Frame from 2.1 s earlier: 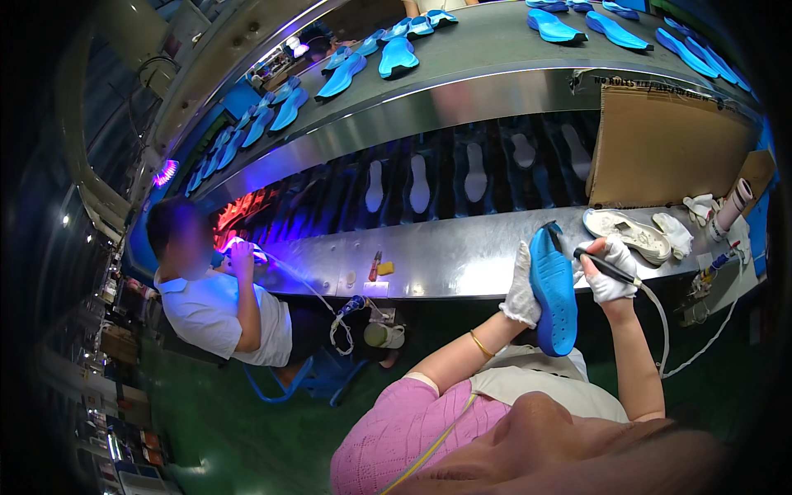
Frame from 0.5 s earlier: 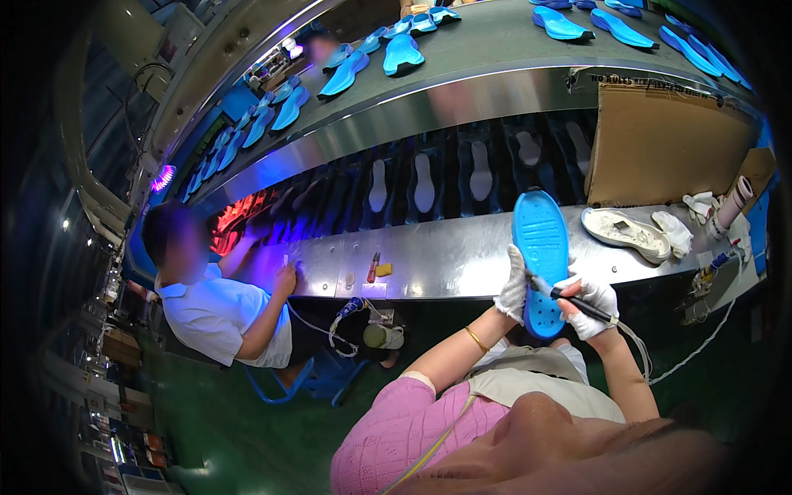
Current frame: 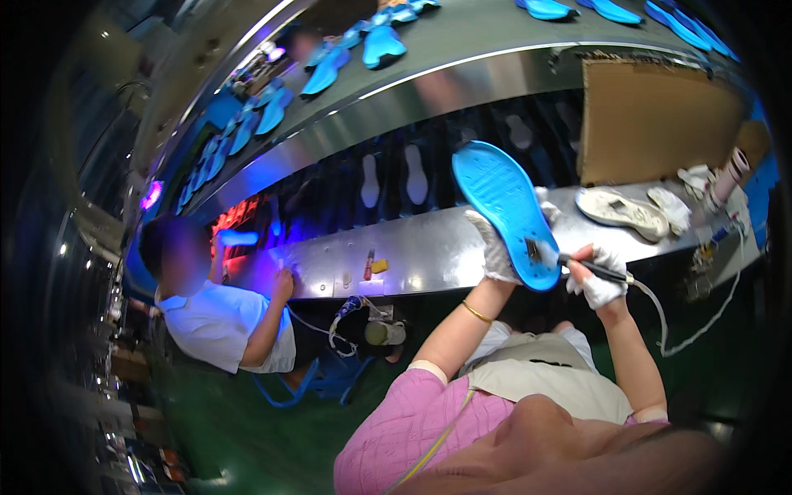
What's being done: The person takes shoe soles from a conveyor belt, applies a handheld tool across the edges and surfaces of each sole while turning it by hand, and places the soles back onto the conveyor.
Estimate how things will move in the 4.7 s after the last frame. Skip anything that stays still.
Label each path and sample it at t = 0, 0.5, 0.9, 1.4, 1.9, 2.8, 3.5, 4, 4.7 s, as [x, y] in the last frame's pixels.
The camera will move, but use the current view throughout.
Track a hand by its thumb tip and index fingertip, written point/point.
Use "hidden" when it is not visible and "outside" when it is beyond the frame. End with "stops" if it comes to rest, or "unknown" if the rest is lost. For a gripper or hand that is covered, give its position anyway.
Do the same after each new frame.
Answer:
black-handled glue brush with hose: [594, 269] [576, 286] [584, 280] [582, 272] [582, 258] [594, 255] [572, 283] [584, 270] [563, 296]
blue shoe sole: [507, 213] [498, 201] [531, 206] [551, 213] [541, 221] [517, 244] [538, 259] [524, 242] [526, 203]
left hand: [461, 217]/[531, 187] [453, 214]/[529, 180] [488, 211]/[552, 186] [543, 180]/[558, 192] [542, 183]/[552, 198] [493, 227]/[529, 226] [512, 227]/[544, 225] [487, 213]/[527, 209] [490, 217]/[526, 203]
right hand: [568, 267]/[571, 260] [554, 281]/[556, 279] [561, 292]/[568, 279] [563, 290]/[566, 278] [563, 272]/[566, 264] [571, 255]/[578, 246] [558, 279]/[560, 268] [562, 270]/[566, 262] [544, 289]/[547, 284]

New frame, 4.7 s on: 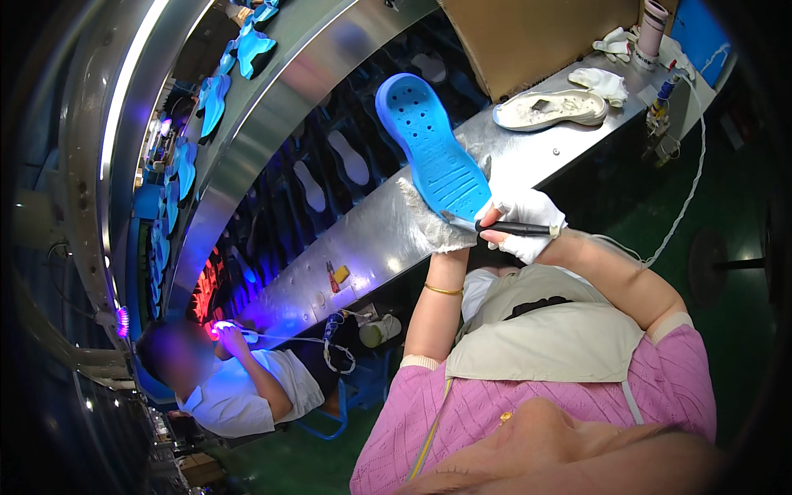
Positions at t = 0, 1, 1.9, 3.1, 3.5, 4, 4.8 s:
black-handled glue brush with hose: [511, 228] [524, 194] [531, 180] [534, 140] [521, 210] [547, 200] [528, 200]
blue shoe sole: [432, 148] [453, 136] [492, 164] [478, 167] [473, 169] [462, 169] [457, 174]
left hand: [400, 182]/[435, 147] [405, 145]/[452, 129] [461, 134]/[481, 146] [431, 173]/[488, 159] [422, 170]/[468, 156] [418, 174]/[468, 157] [446, 179]/[461, 167]
right hand: [487, 230]/[487, 223] [505, 209]/[506, 197] [519, 207]/[513, 199] [510, 150]/[515, 147] [506, 210]/[508, 205] [531, 206]/[525, 207] [497, 205]/[501, 208]

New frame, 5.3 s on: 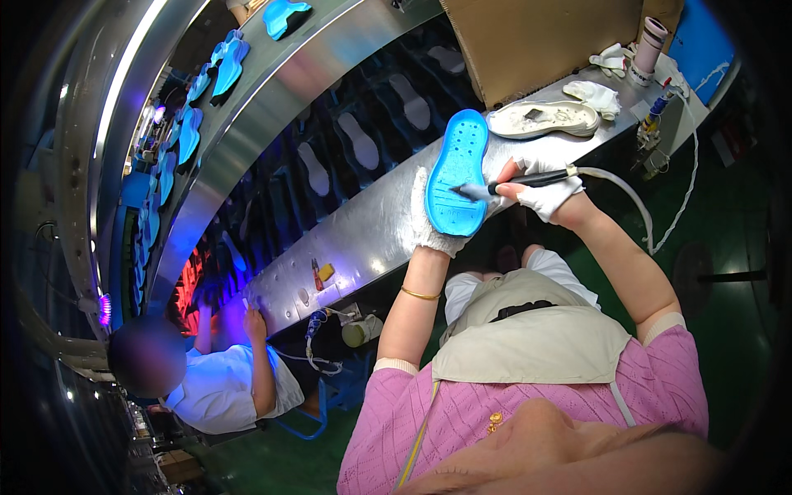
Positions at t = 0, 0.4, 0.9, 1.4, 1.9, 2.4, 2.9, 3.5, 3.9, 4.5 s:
black-handled glue brush with hose: [526, 182] [519, 199] [620, 141] [582, 147] [572, 150] [563, 172] [496, 187] [509, 212] [529, 205] [531, 200]
blue shoe sole: [459, 173] [462, 175] [397, 25] [287, 5] [254, 35] [209, 84] stops
blue shoe sole: [285, 16] [285, 16] [285, 16] [285, 16] [225, 64] [450, 267] [478, 239] [468, 234] [464, 259] [457, 232]
left hand: [462, 176]/[468, 166] [427, 169]/[464, 162] [327, 14]/outside [317, 3]/outside [178, 101]/[188, 89] [395, 218]/[453, 198] [417, 213]/[463, 184] [414, 211]/[454, 184] [415, 234]/[470, 209] [421, 223]/[475, 208]
right hand: [497, 191]/[498, 187] [490, 215]/[493, 212] [601, 127]/[600, 123] [553, 153]/[562, 143] [555, 152]/[557, 141] [542, 172]/[549, 165] [470, 196]/[474, 186] [482, 215]/[481, 206] [506, 212]/[507, 202] [505, 204]/[509, 199]

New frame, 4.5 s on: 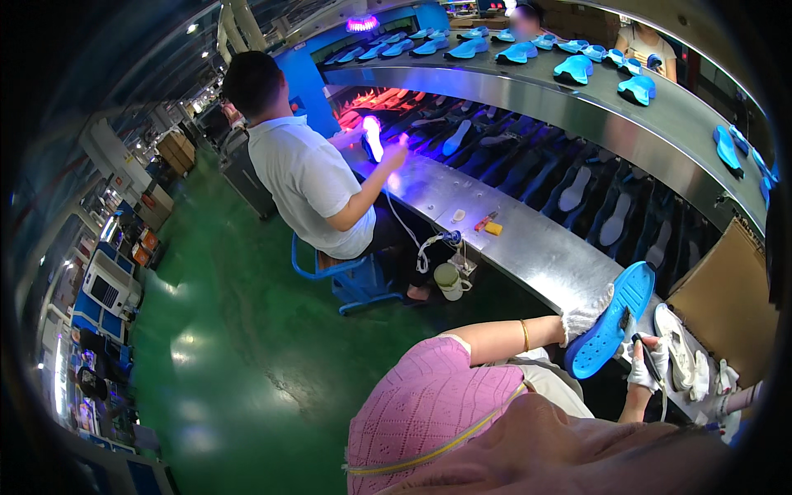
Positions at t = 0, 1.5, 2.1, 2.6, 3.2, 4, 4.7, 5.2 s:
black-handled glue brush with hose: [647, 359] [641, 364] [656, 344] [661, 351] [668, 335] [627, 348] [663, 366] [670, 374]
blue shoe sole: [611, 319] [671, 292] [646, 301] [646, 288] [627, 325] [629, 291] [678, 293] [690, 300]
left hand: [608, 290]/[628, 324] [662, 268]/[673, 297] [671, 274]/[661, 296] [661, 260]/[655, 283] [627, 295]/[637, 317] [619, 262]/[636, 283] [656, 273]/[673, 290] [674, 272]/[688, 299]
right hand: [638, 343]/[642, 344] [628, 358]/[634, 354] [637, 346]/[643, 343] [645, 347]/[651, 344] [658, 322]/[666, 320] [622, 340]/[629, 332] [654, 351]/[659, 349] [662, 359]/[666, 359]

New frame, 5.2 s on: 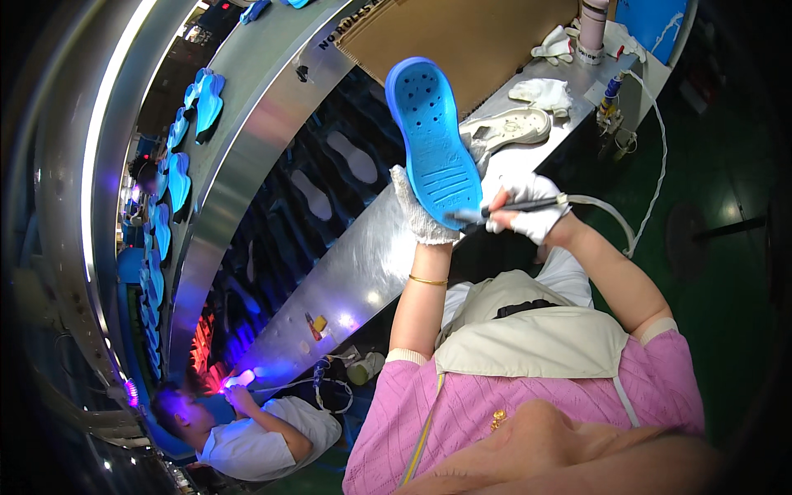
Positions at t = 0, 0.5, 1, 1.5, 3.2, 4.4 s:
black-handled glue brush with hose: [520, 207] [511, 227] [479, 261] [483, 240] [514, 224] [488, 229]
blue shoe sole: [434, 142] [423, 163] [428, 205] [452, 223] [214, 72] [216, 76]
blue shoe sole: [209, 105] [209, 105] [209, 105] [209, 105] [209, 105] [370, 335]
left hand: [390, 169]/[436, 137] [372, 180]/[424, 151] [379, 195]/[426, 190] [422, 203]/[442, 200] [222, 78]/[241, 51] [270, 258]/[305, 282]
right hand: [494, 218]/[496, 214] [486, 241]/[488, 233] [468, 286]/[461, 277] [481, 264]/[474, 257] [480, 227]/[482, 223] [464, 235]/[467, 229]

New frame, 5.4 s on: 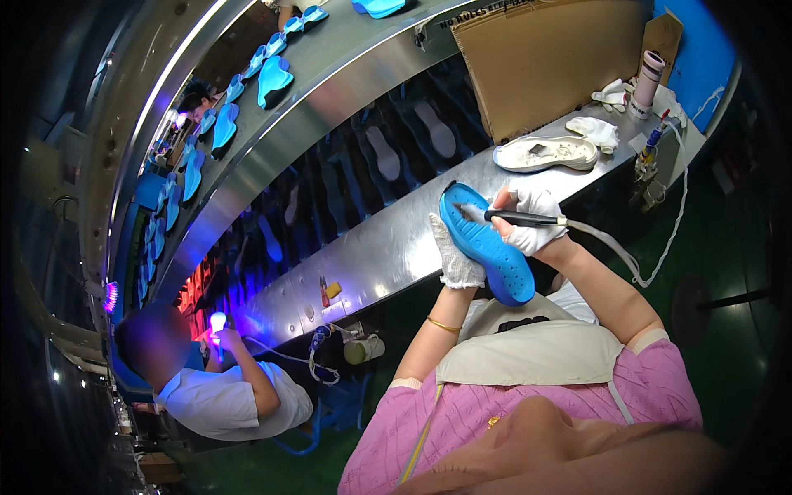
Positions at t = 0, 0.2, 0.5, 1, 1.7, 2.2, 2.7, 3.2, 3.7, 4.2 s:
black-handled glue brush with hose: [520, 219] [508, 250] [511, 267] [533, 243] [522, 234] [526, 229] [524, 215] [539, 201] [547, 190] [523, 222]
blue shoe sole: [488, 244] [478, 246] [476, 253] [469, 217] [421, 183] [467, 175] [477, 190] [472, 187] [479, 213] [492, 220]
left hand: [430, 218]/[465, 199] [425, 215]/[468, 200] [422, 217]/[480, 204] [433, 216]/[482, 201] [378, 219]/[436, 160] [436, 181]/[479, 165] [472, 159]/[483, 171] [464, 154]/[482, 169] [450, 194]/[487, 189] [455, 200]/[486, 190]
right hand: [490, 230]/[493, 217] [489, 249]/[489, 238] [498, 261]/[500, 254] [508, 252]/[511, 242] [502, 242]/[504, 232] [510, 249]/[508, 240] [509, 238]/[505, 231] [522, 223]/[521, 218] [518, 194]/[524, 183] [508, 226]/[507, 212]

